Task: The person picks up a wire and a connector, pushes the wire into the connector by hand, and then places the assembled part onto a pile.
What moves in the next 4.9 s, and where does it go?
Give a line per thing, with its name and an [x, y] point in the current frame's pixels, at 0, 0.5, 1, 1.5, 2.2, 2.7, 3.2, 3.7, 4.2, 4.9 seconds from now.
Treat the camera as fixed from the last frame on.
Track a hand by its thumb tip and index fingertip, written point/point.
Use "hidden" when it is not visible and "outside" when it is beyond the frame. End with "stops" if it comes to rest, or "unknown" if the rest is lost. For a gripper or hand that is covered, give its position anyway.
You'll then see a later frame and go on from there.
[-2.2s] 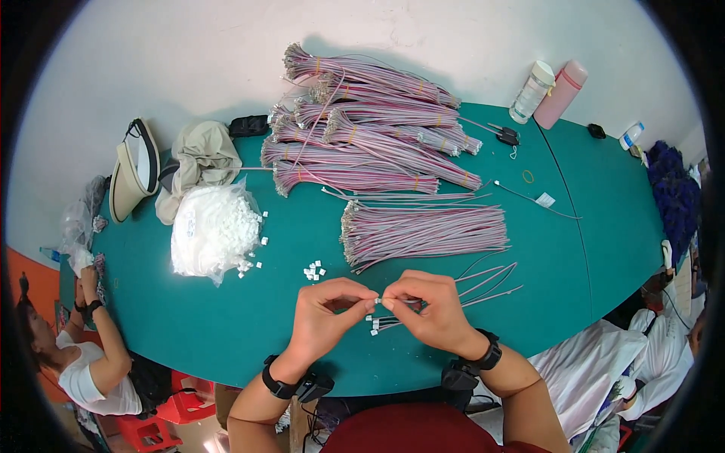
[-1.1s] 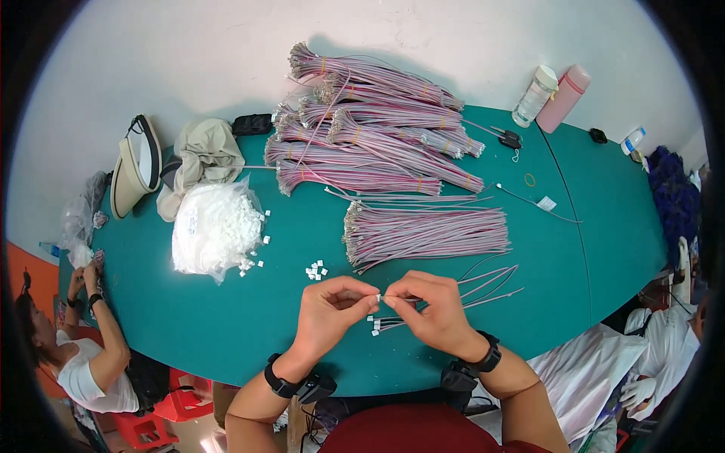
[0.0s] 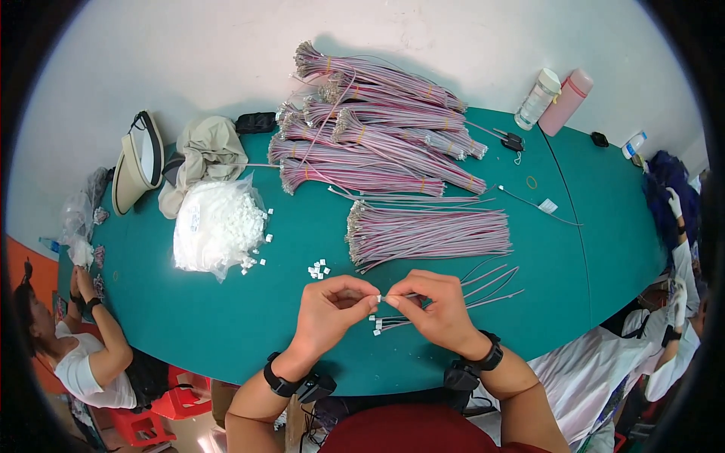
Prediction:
right hand: [391, 299]/[393, 297] [392, 294]/[391, 292] [423, 299]/[426, 292] [397, 304]/[396, 298] [397, 307]/[396, 303] [394, 307]/[393, 304] [394, 305]/[392, 300] [405, 301]/[406, 296] [413, 310]/[415, 304] [408, 305]/[408, 304]

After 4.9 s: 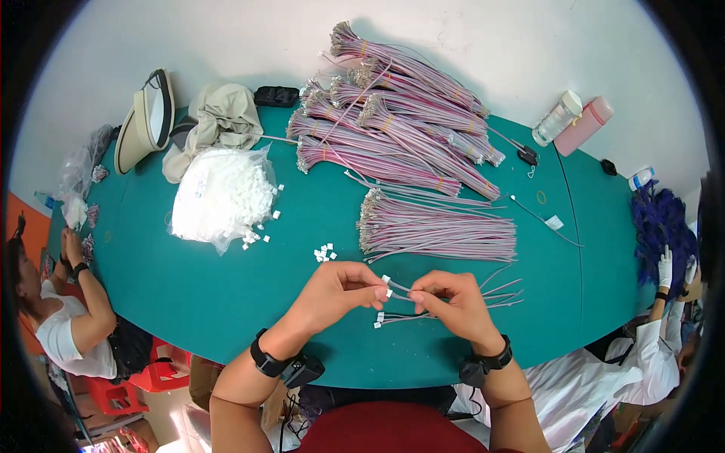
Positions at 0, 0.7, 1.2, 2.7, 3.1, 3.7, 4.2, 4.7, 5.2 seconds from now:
clear bag of white connectors: [223, 197] [223, 197] [223, 197] [270, 201] [274, 196] [267, 192] [253, 201] stops
small white connector: [385, 279] [389, 282] [384, 309] hidden hidden hidden hidden hidden hidden
left hand: [384, 292]/[385, 291] [384, 288]/[384, 290] [373, 285]/[374, 272] [246, 183]/[230, 170] [230, 170]/[221, 167] [224, 162]/[216, 157] [320, 271]/[319, 252] [319, 261]/[316, 252] [342, 261]/[335, 256]
right hand: [414, 299]/[413, 299] [416, 299]/[417, 296] [419, 311]/[419, 297] [409, 293]/[409, 284] unknown

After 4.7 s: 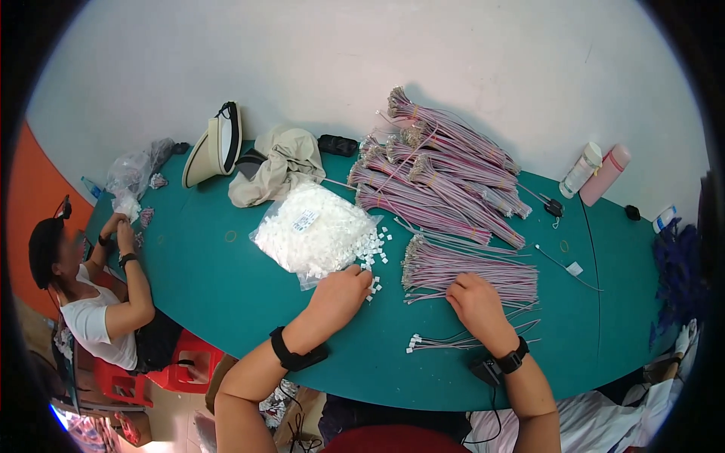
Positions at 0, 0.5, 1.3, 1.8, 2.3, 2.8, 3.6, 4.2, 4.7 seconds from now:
small white connector: hidden [389, 285] [416, 293] [417, 299] [420, 308] [420, 310] hidden hidden [427, 319]
pink and grey wire: hidden [470, 297] [478, 300] [482, 314] stops
left hand: [365, 291]/[363, 283] [386, 292]/[381, 287] [413, 297]/[417, 287] [417, 302]/[423, 292] [418, 314]/[421, 304] [421, 313]/[426, 306] [423, 318]/[424, 315] stops
right hand: [451, 301]/[453, 293] [452, 297]/[452, 293] [462, 302]/[462, 294] [456, 310]/[456, 305] [448, 315]/[447, 309] [445, 318]/[444, 312] [439, 323]/[438, 316] stops

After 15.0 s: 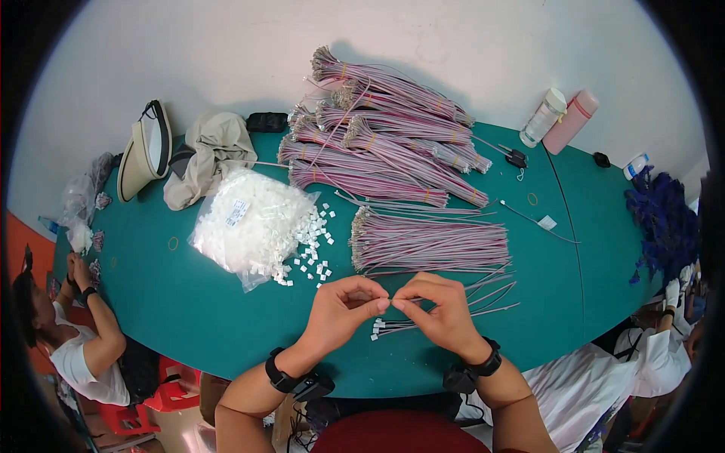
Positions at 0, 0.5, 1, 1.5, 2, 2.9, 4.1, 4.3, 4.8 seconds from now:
pink and grey wire: [454, 294] [455, 311] [455, 311] hidden hidden hidden hidden hidden hidden
small white connector: hidden [328, 273] [362, 272] [377, 282] [375, 284] hidden hidden hidden hidden
pink and grey wire: hidden [435, 274] [439, 273] [449, 269] [458, 269] [459, 265] [450, 292] stops
left hand: [386, 305]/[385, 297] [346, 286]/[344, 276] [358, 279]/[357, 273] [374, 285]/[379, 274] [375, 286]/[379, 278] [378, 286]/[381, 282] [380, 295]/[380, 287] stops
right hand: [398, 305]/[399, 300] [406, 290]/[408, 281] [406, 277]/[406, 271] [420, 276]/[421, 269] [421, 277]/[421, 269] [425, 269]/[420, 259] [406, 297]/[406, 288] stops

